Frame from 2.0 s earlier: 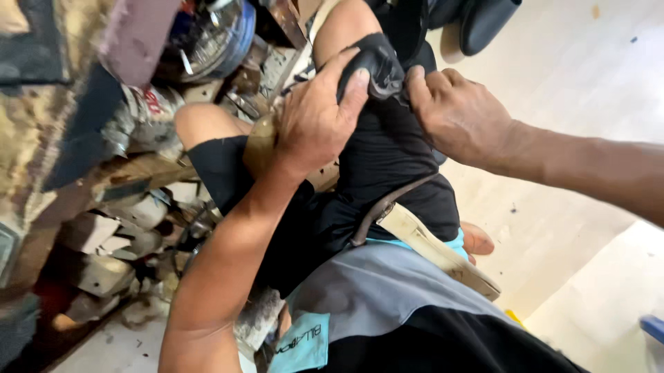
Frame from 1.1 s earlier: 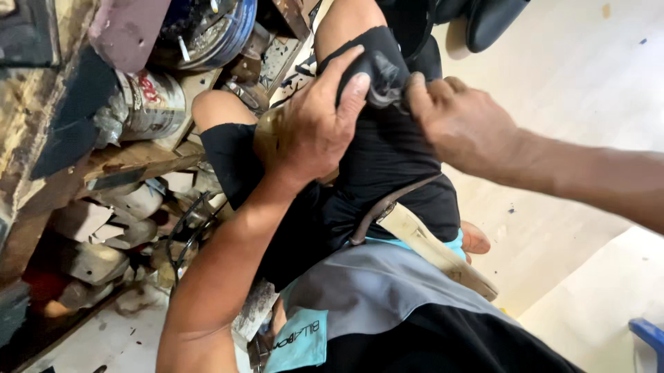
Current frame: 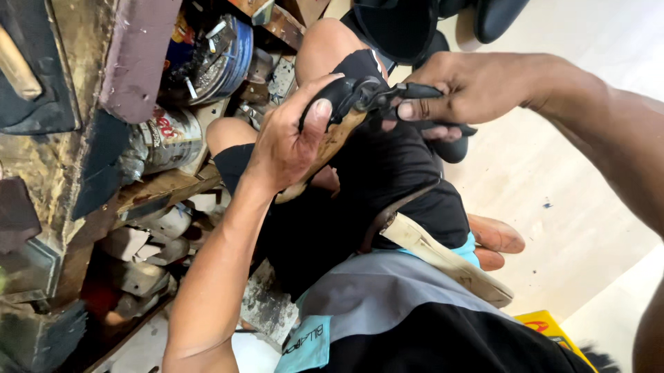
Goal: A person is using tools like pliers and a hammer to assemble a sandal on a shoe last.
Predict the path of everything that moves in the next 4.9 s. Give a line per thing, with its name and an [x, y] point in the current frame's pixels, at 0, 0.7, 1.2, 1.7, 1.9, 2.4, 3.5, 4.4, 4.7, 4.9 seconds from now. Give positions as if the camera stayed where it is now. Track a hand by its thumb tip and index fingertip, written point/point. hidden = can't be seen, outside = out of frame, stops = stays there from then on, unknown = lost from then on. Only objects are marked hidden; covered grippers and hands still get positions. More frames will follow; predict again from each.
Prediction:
wooden shoe last with black sandal upper: [327, 133] [310, 141] [297, 147] [288, 150] [287, 151] [291, 148] [302, 146] [298, 148] [307, 150] [309, 156]
black-handled lasting pliers: [407, 104] [385, 120] [377, 127] [383, 110] [386, 109] [389, 118] [393, 119] [375, 116] [378, 125] [378, 128]
left hand: [322, 103]/[338, 78] [317, 113]/[331, 82] [329, 121]/[325, 87] [312, 126]/[318, 93] [311, 125]/[314, 91] [316, 123]/[319, 94] [323, 118]/[331, 93] [306, 109]/[324, 86] [320, 96]/[339, 76] [323, 110]/[340, 81]
right hand: [397, 118]/[388, 140] [380, 144]/[384, 159] [374, 145]/[378, 138] [424, 114]/[397, 89] [421, 126]/[410, 117] [421, 132]/[410, 128] [412, 135]/[403, 114] [372, 133]/[385, 135] [377, 134]/[381, 130] [371, 137]/[384, 137]

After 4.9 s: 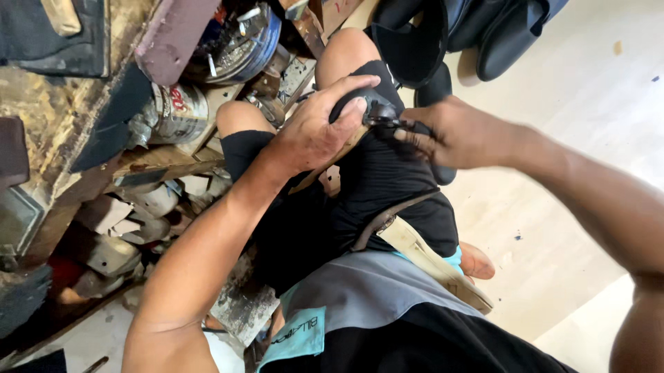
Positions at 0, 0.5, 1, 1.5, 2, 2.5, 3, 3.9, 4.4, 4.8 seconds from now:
wooden shoe last with black sandal upper: [339, 141] [341, 131] [338, 138] [342, 125] [341, 132] [343, 124] [331, 138] [331, 144] [291, 154] [285, 152]
black-handled lasting pliers: [405, 126] [399, 136] [397, 126] [384, 141] [395, 116] [383, 139] [383, 120] [377, 141] [375, 103] hidden
left hand: [364, 97]/[380, 75] [362, 97]/[371, 73] [353, 94]/[367, 69] [358, 97]/[365, 68] [349, 93]/[370, 74] [358, 92]/[374, 71] [335, 95]/[359, 73] [345, 109]/[370, 91] [296, 118]/[316, 111] [278, 122]/[289, 105]
right hand: [398, 133]/[408, 136] [398, 150]/[401, 147] [384, 135]/[401, 163] [393, 162]/[398, 151] [386, 131]/[405, 154] [402, 168]/[406, 157] [378, 138]/[396, 162] [400, 169]/[409, 160] [413, 131]/[385, 83] unknown

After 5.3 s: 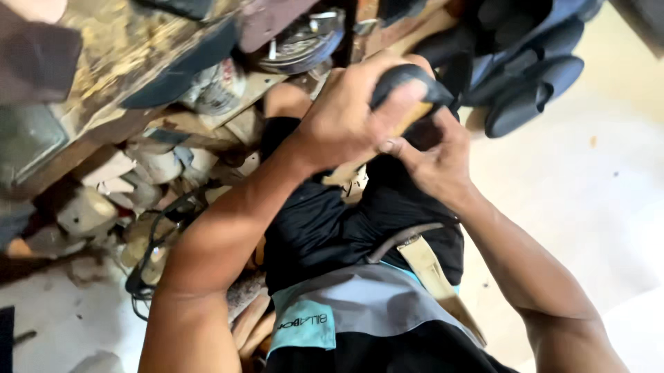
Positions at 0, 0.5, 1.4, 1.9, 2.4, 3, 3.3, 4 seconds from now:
wooden shoe last with black sandal upper: [382, 124] [411, 143] [420, 138] [399, 129] [392, 135] [395, 131] [387, 135] [381, 162]
cobbler's hammer with wooden handle: [430, 275] [429, 269] [512, 165] [551, 140] [519, 134] [518, 154] [528, 167] [503, 180]
left hand: [418, 88]/[413, 91] [465, 143]/[458, 118] [452, 136]/[447, 107] [447, 136]/[437, 105] [436, 135]/[423, 117] [433, 132]/[429, 110] [432, 117]/[427, 104] [440, 149]/[432, 143]
right hand: [379, 142]/[398, 110] [434, 277]/[445, 253] [517, 186]/[551, 178] [516, 175]/[536, 167] [506, 182]/[516, 140] [481, 183]/[496, 178] [496, 183]/[512, 168] [473, 165]/[476, 147]

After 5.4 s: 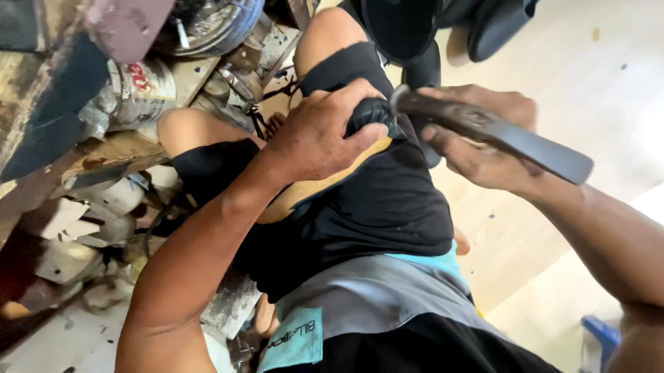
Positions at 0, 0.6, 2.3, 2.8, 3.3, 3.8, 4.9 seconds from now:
wooden shoe last with black sandal upper: [327, 166] [294, 142] [297, 143] [285, 152] [288, 151] [288, 159] [219, 252]
cobbler's hammer with wooden handle: [467, 126] [506, 112] [383, 99] [350, 118] [359, 171] [342, 69] [424, 357]
left hand: [383, 132]/[379, 112] [276, 68]/[267, 27] [206, 62]/[251, 107] [199, 65]/[229, 120] [191, 56]/[220, 119] [187, 59]/[221, 129] outside/[62, 161]
right hand: [427, 125]/[426, 93] [469, 108]/[486, 105] [341, 142]/[351, 66] [353, 150]/[347, 137] [326, 178]/[309, 139] [342, 104]/[344, 60] [342, 286]/[347, 252]

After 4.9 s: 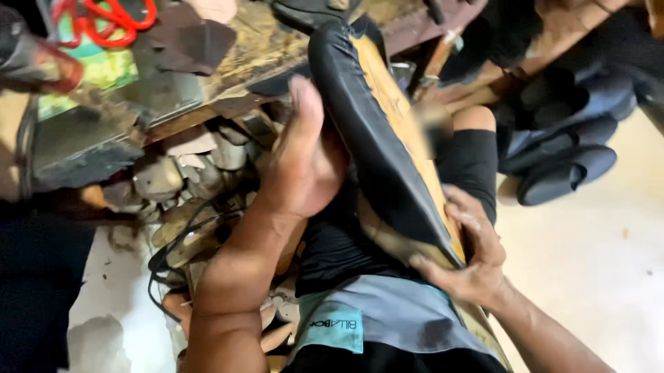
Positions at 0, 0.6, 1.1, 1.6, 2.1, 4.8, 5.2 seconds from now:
wooden shoe last with black sandal upper: [389, 150] [345, 187] [348, 196] [341, 190] [339, 197] [372, 201] [364, 195]
cobbler's hammer with wooden handle: [475, 321] [486, 287] [520, 87] [426, 71] [444, 110] hidden [490, 101]
left hand: [296, 83]/[366, 60] [343, 155]/[344, 118] [359, 177]/[359, 143] [357, 173]/[355, 146] [343, 172]/[343, 144] [387, 178]/[383, 148] [384, 179]/[371, 150]
right hand: [416, 250]/[450, 205] [461, 276]/[477, 270] [485, 88]/[489, 112] [410, 121]/[375, 85] [426, 139]/[396, 68] unknown

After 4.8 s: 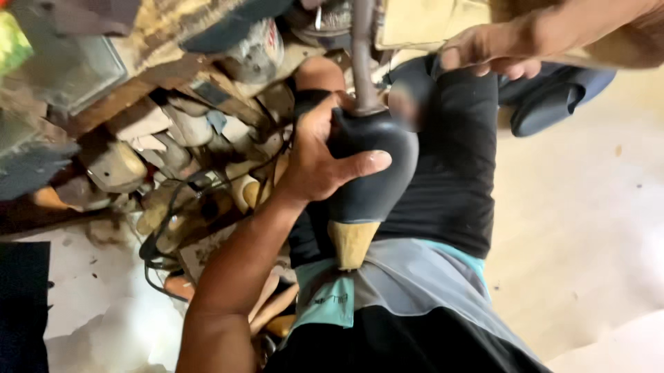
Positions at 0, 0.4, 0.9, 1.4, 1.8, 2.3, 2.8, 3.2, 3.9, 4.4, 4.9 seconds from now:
wooden shoe last with black sandal upper: [366, 181] [355, 174] [339, 167] [351, 177] [328, 184] [325, 180] [333, 195] [336, 191] [352, 128] [390, 89] [402, 80]
cobbler's hammer with wooden handle: hidden [502, 31] [486, 118] [473, 250] stops
left hand: [382, 153]/[372, 112] [378, 152]/[357, 116] [339, 133]/[316, 77] [354, 135]/[336, 97] [328, 141]/[318, 108] [327, 138]/[321, 108] [330, 149]/[324, 128] [318, 145]/[311, 119] [261, 93]/[259, 72] [343, 63]/[332, 46] [379, 56]/[351, 14]

